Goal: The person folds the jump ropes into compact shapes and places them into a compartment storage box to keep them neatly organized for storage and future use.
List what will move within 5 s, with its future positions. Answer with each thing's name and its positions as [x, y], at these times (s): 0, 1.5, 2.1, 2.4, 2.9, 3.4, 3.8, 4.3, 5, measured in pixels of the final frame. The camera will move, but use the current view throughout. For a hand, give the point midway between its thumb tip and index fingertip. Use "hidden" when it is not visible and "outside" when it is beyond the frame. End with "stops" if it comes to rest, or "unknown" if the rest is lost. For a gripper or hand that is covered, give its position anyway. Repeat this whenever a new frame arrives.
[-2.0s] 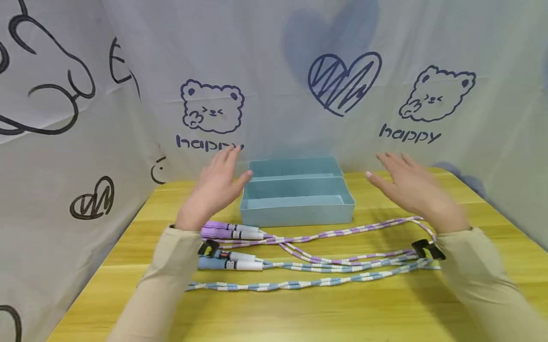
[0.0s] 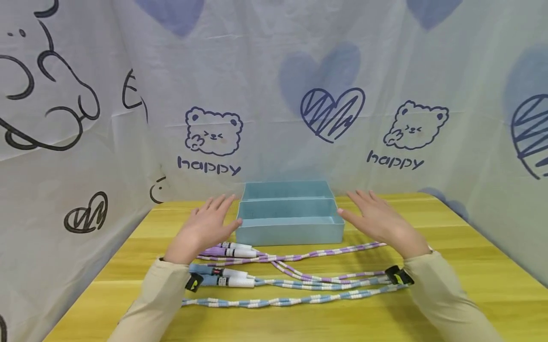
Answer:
purple and white beaded jump rope: [287, 257] [263, 254] [252, 233] [264, 237] [272, 231] [282, 211] [282, 198] [286, 174] [276, 204]
left hand: [240, 206] [224, 250] [230, 240] [244, 241] [233, 234] [222, 224] [215, 214] [237, 195] [254, 183]
right hand: [338, 199] [321, 255] [308, 254] [289, 244] [313, 241] [344, 219] [359, 206] [364, 200] [337, 208]

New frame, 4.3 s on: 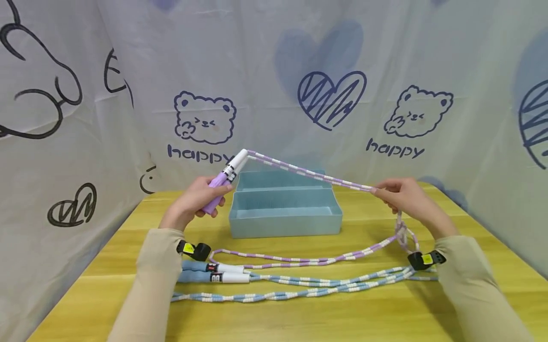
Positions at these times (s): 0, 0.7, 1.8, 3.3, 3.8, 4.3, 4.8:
purple and white beaded jump rope: [283, 165] [272, 197] [309, 216] [296, 223] [290, 225] [278, 209] [277, 210]
left hand: [231, 187] [248, 174] [300, 218] [278, 233] [274, 234] [267, 222] [271, 220]
right hand: [364, 192] [336, 201] [303, 225] [312, 220] [309, 231] [301, 244] [293, 245]

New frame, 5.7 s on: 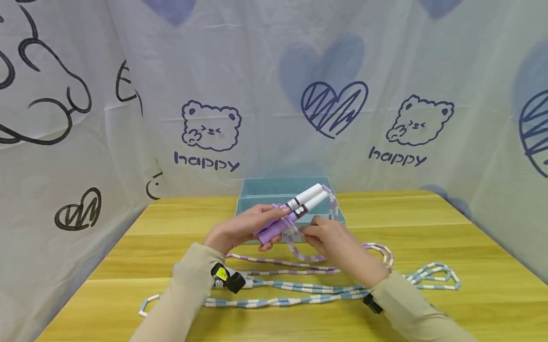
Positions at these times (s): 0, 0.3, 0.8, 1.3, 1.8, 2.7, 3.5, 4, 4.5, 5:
purple and white beaded jump rope: [291, 216] [285, 211] [285, 209] [280, 201] [293, 223] [291, 229] [300, 226] [301, 231] [301, 230] [295, 216]
left hand: [286, 216] [282, 213] [283, 211] [279, 207] [292, 229] [299, 239] [290, 234] [288, 237] [288, 239] [288, 214]
right hand: [299, 233] [292, 235] [283, 245] [287, 261] [296, 233] [291, 228] [322, 217] [349, 190] [347, 205] [342, 208]

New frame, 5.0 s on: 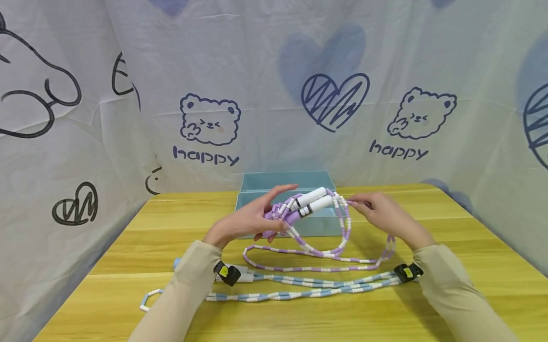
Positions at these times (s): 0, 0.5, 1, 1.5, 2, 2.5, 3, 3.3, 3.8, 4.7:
purple and white beaded jump rope: [295, 211] [289, 202] [283, 196] [287, 199] [298, 221] [298, 228] [301, 222] [299, 221] [299, 228] [293, 218]
left hand: [289, 208] [283, 205] [277, 196] [283, 201] [294, 221] [301, 230] [294, 225] [285, 225] [286, 230] [287, 214]
right hand: [343, 203] [340, 220] [324, 247] [304, 251] [304, 216] [300, 208] [313, 206] [333, 194] [340, 194] [340, 212]

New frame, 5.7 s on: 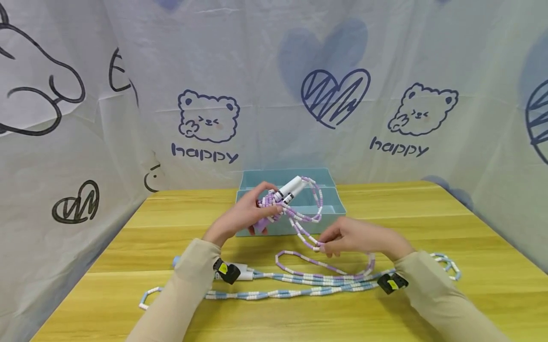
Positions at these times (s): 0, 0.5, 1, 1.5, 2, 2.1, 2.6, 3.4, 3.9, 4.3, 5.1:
purple and white beaded jump rope: [284, 200] [293, 216] [296, 225] [300, 225] [304, 226] [305, 229] [300, 220] [308, 228] [293, 203] [288, 196] [298, 219]
left hand: [279, 199] [293, 216] [301, 224] [301, 225] [298, 229] [299, 230] [292, 221] [304, 222] [288, 199] [284, 191] [301, 218]
right hand: [316, 248] [300, 233] [301, 213] [309, 209] [322, 209] [323, 209] [341, 195] [338, 215] [332, 225] [324, 234] [306, 221]

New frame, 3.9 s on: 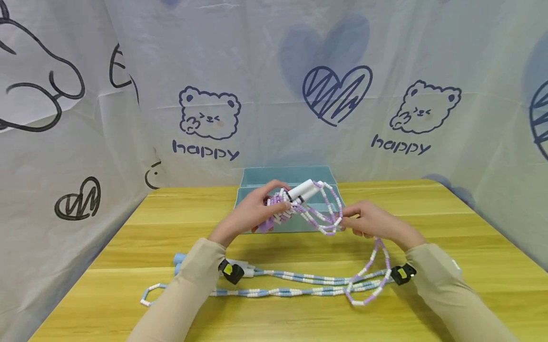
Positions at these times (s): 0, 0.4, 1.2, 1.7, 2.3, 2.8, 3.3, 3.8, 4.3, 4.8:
purple and white beaded jump rope: [295, 200] [290, 193] [300, 216] [300, 218] [300, 218] [303, 217] [306, 221] [302, 211] [296, 201] [296, 197]
left hand: [289, 196] [285, 189] [302, 216] [306, 221] [305, 220] [300, 219] [301, 218] [298, 200] [293, 194] [292, 189]
right hand: [333, 223] [326, 232] [308, 218] [308, 215] [304, 214] [320, 204] [342, 194] [338, 206] [334, 229] [319, 233]

